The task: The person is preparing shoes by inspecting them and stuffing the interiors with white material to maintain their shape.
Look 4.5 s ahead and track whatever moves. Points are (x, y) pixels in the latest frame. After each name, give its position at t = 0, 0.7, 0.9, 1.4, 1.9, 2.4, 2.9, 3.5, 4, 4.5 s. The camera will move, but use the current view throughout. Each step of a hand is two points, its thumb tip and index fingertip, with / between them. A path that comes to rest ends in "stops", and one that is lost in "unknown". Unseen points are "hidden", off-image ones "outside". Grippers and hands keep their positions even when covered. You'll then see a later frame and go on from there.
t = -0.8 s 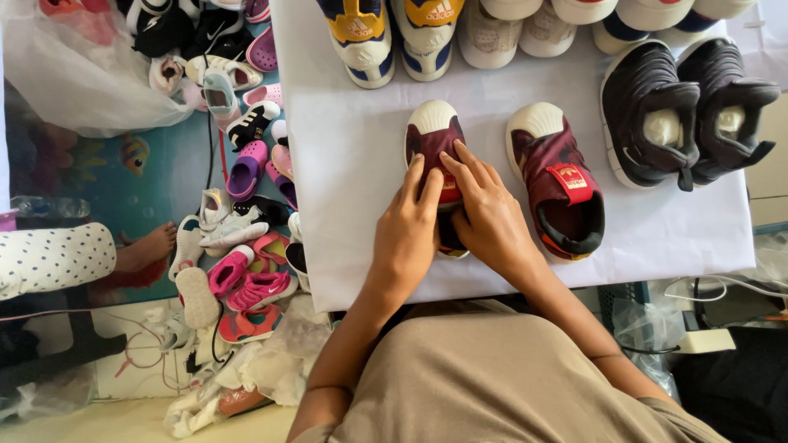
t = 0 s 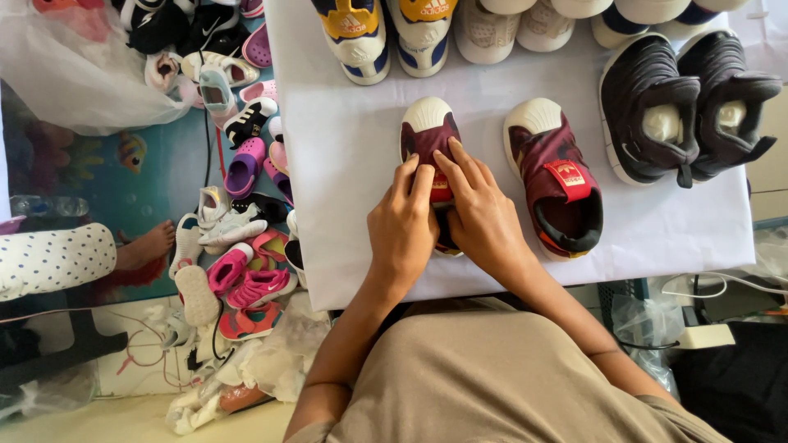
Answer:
left hand: (424, 197)/(430, 173) (421, 206)/(432, 166) (420, 213)/(430, 167) (427, 199)/(432, 175) (424, 191)/(431, 178) (425, 199)/(430, 178) (432, 195)/(433, 180) (432, 176)/(432, 176) stops
right hand: (460, 212)/(438, 157) (459, 211)/(440, 156) (459, 212)/(439, 155) (451, 215)/(438, 157) (448, 212)/(434, 171) (450, 210)/(434, 164) (458, 208)/(438, 158) (466, 209)/(448, 156) (471, 201)/(466, 162) (470, 208)/(472, 161)

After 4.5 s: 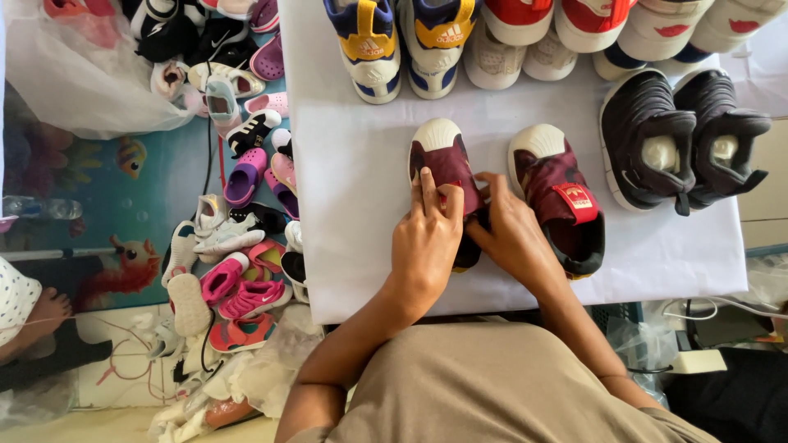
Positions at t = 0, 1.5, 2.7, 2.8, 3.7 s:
right hand: (476, 226)/(480, 180) (478, 225)/(472, 182) (471, 216)/(460, 173) (473, 216)/(463, 171) (479, 207)/(474, 166)

